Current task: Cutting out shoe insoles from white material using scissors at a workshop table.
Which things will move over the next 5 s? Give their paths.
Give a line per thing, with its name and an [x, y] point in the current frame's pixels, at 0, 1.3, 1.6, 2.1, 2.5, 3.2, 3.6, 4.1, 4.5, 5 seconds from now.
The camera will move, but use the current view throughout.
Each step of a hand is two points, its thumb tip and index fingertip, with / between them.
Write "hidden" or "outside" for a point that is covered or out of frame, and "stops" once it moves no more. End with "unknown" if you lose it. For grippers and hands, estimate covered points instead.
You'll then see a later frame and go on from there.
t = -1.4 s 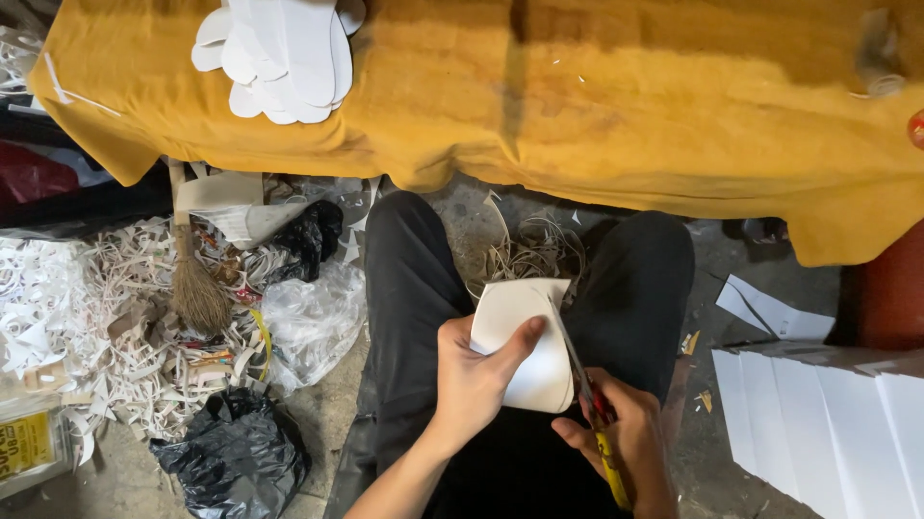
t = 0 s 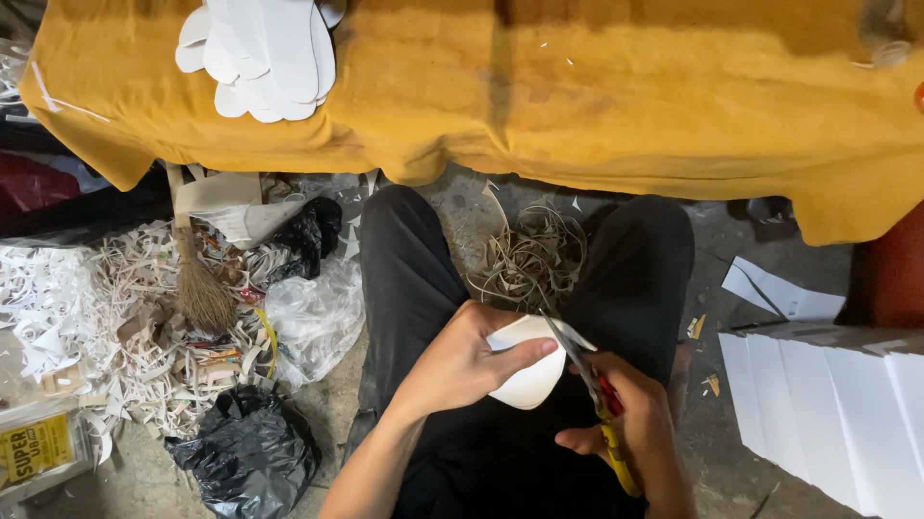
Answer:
yellow and red handled scissors: [601, 404] [610, 395] [609, 392] [611, 386] [599, 364] [578, 372] [593, 372] stops
white insole with rounded toe: [528, 363] [511, 373] [503, 372] [506, 356] [474, 318] [466, 307] [474, 309] [481, 299] [494, 296] [494, 295]
left hand: [555, 341]/[513, 362] [559, 354]/[576, 346] [559, 353]/[547, 351] [521, 344]/[506, 342] [390, 295]/[426, 310] [553, 309]/[534, 332] [566, 319]/[547, 317] [559, 316]/[534, 298] [555, 307]/[535, 294] [564, 311]/[537, 289]
right hand: [554, 434]/[580, 374] [562, 436]/[597, 377] [563, 425]/[599, 375] [566, 418]/[600, 366] [556, 391]/[580, 354] [538, 406]/[555, 362] [553, 409]/[569, 355] [551, 406]/[573, 347] [549, 410]/[571, 362] [556, 408]/[578, 355]

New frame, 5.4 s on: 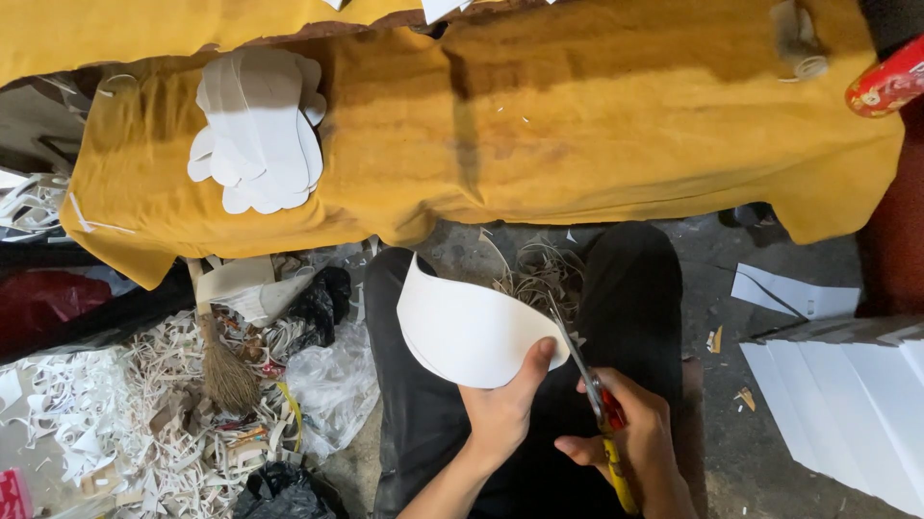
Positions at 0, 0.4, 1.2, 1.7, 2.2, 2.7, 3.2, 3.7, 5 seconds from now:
yellow and red handled scissors: [599, 404] [602, 406] [591, 397] [585, 413] [580, 420] [585, 421] [583, 423] [577, 431] [593, 458]
white insole with rounded toe: [476, 330] [479, 327] [517, 330] [468, 319] [480, 325] [483, 329] [493, 333] [493, 341] [510, 357]
left hand: [547, 347]/[522, 326] [552, 344]/[527, 320] [521, 378]/[517, 319] [490, 349]/[449, 306] [504, 350]/[457, 308] [507, 347]/[462, 310] [515, 351]/[475, 312] [514, 359]/[476, 315] [500, 340]/[498, 353]
right hand: [557, 439]/[581, 393] [559, 437]/[586, 400] [555, 398]/[554, 396] [559, 442]/[559, 414] [559, 454]/[574, 443] [552, 461]/[568, 435] [557, 458]/[561, 429] [572, 456]/[556, 453] [578, 435]/[565, 442]

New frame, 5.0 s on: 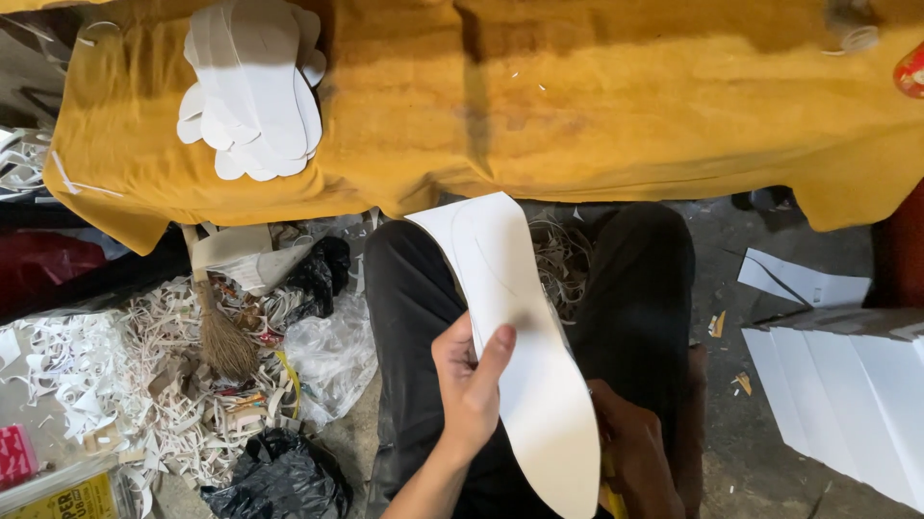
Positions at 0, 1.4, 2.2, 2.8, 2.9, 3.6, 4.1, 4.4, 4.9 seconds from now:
yellow and red handled scissors: [599, 447] hidden hidden [579, 417] [577, 425] [561, 414] [602, 404] [592, 405] [591, 402]
white insole with rounded toe: [523, 346] [539, 355] [537, 357] [517, 380] [510, 381] [497, 385] [502, 361] [501, 357] [494, 349]
left hand: [513, 328]/[508, 340] [546, 316]/[527, 357] [541, 320]/[522, 360] [514, 333]/[515, 299] [507, 329]/[509, 306] [511, 337]/[488, 287] [521, 344]/[520, 346] [519, 341]/[520, 350] [516, 331]/[476, 380]

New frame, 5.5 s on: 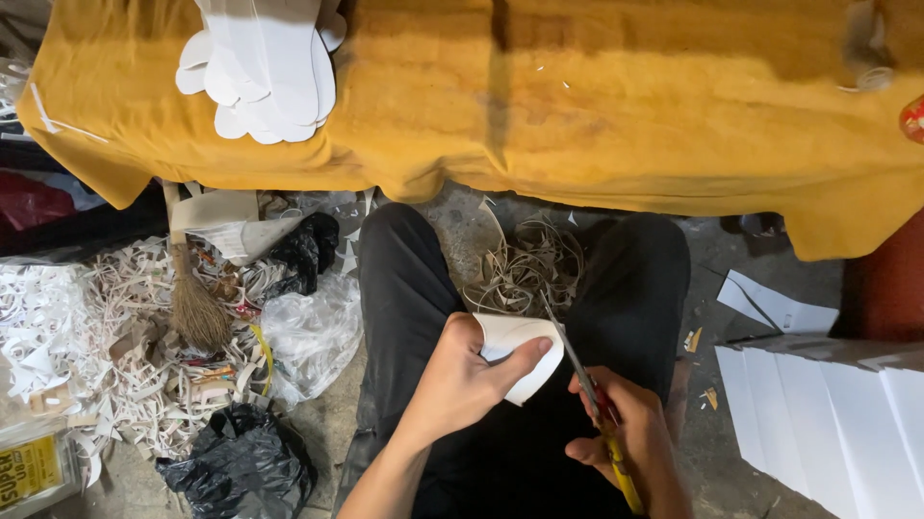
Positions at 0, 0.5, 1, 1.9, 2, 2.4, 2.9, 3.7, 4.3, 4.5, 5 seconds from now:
yellow and red handled scissors: [596, 407] [603, 410] [611, 404] [615, 399] [616, 399] [617, 392] [575, 392] [591, 399] [605, 402] [607, 402] [618, 405]
white insole with rounded toe: [523, 353] [519, 361] [518, 370] [520, 372] [518, 375] [480, 347] [500, 311] [496, 325] [482, 311] [475, 305] [488, 298]
left hand: [547, 337]/[480, 369] [545, 348]/[470, 348] [552, 359]/[483, 363] [553, 364]/[489, 350] [554, 365]/[489, 347] [416, 346]/[457, 339] [536, 331]/[540, 328] [551, 332]/[552, 319] [557, 336]/[558, 343] [557, 336]/[559, 349] [565, 350]/[566, 342]
right hand: [568, 446]/[576, 401] [570, 453]/[584, 402] [571, 453]/[593, 395] [572, 450]/[602, 382] [572, 447]/[602, 382] [578, 420]/[603, 378] [541, 422]/[555, 396] [552, 434]/[569, 403] [564, 441]/[590, 406] [569, 441]/[594, 405] [583, 447]/[603, 404]

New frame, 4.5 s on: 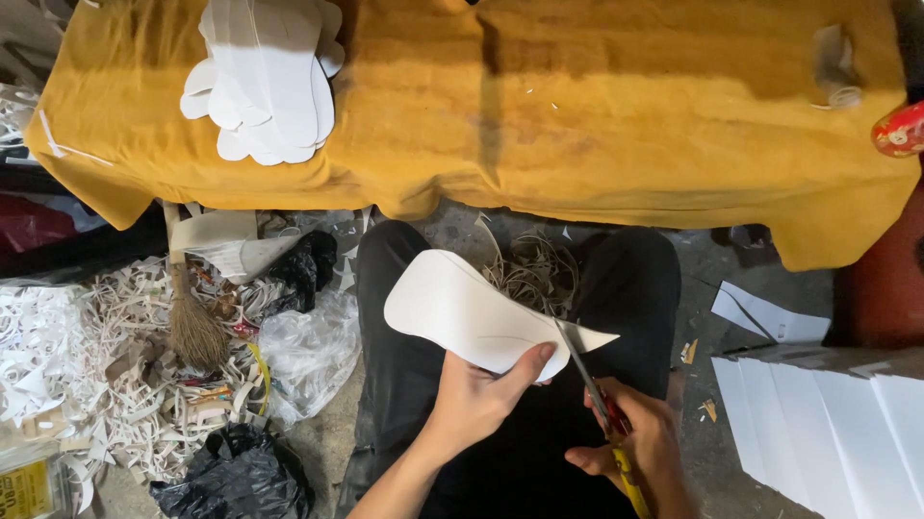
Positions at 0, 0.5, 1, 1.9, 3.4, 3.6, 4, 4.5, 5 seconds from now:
yellow and red handled scissors: [603, 412] [615, 415] [610, 416] [604, 419] [592, 419] [592, 419] [580, 410] [585, 418] [590, 421]
white insole with rounded toe: [472, 317] [486, 311] [466, 272] [482, 270] [507, 294] [503, 298] [509, 301] [517, 322] [531, 339]
left hand: [551, 346]/[554, 359] [560, 360]/[560, 352] [529, 321]/[524, 312] [540, 338]/[529, 297] [541, 334]/[535, 359] [543, 340]/[537, 364] [525, 337]/[536, 334] [540, 356]/[528, 381] [545, 325]/[538, 306]
right hand: [567, 451]/[591, 416] [581, 457]/[600, 414] [577, 453]/[595, 416] [574, 455]/[585, 415] [557, 454]/[564, 416] [559, 456]/[562, 411] [544, 443]/[557, 416] [570, 413]/[561, 445] [588, 433]/[571, 421]

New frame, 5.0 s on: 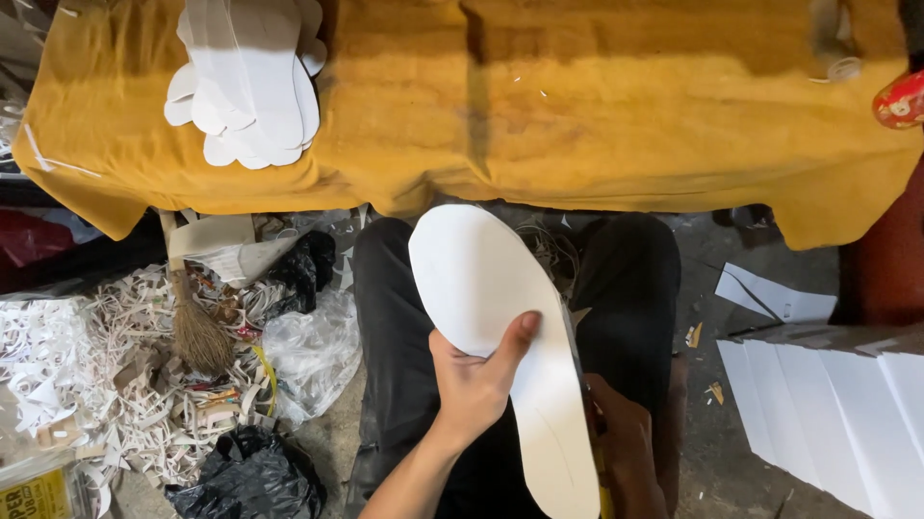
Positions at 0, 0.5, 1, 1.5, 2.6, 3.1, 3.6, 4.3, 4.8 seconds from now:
yellow and red handled scissors: [589, 412] [582, 404] [600, 396] [594, 378] [532, 288] [539, 277] [554, 313] [561, 403] [568, 403]
white insole with rounded toe: [513, 339] [505, 339] [505, 346] [501, 347] [209, 57] stops
white sheet with traced outline and square end: hidden hidden hidden hidden outside outside outside [479, 355] [479, 363]
left hand: [532, 321]/[526, 301] [529, 318]/[523, 301] [533, 325]/[527, 319] [514, 352]/[522, 342] outside outside outside [491, 330]/[477, 353] [497, 341]/[474, 377]
right hand: [587, 424]/[569, 412] [577, 410]/[564, 418] [589, 389]/[577, 393] [565, 396]/[563, 380] [800, 166]/[810, 150] outside [659, 308]/[642, 296] [511, 458]/[528, 393] [545, 421]/[543, 400]

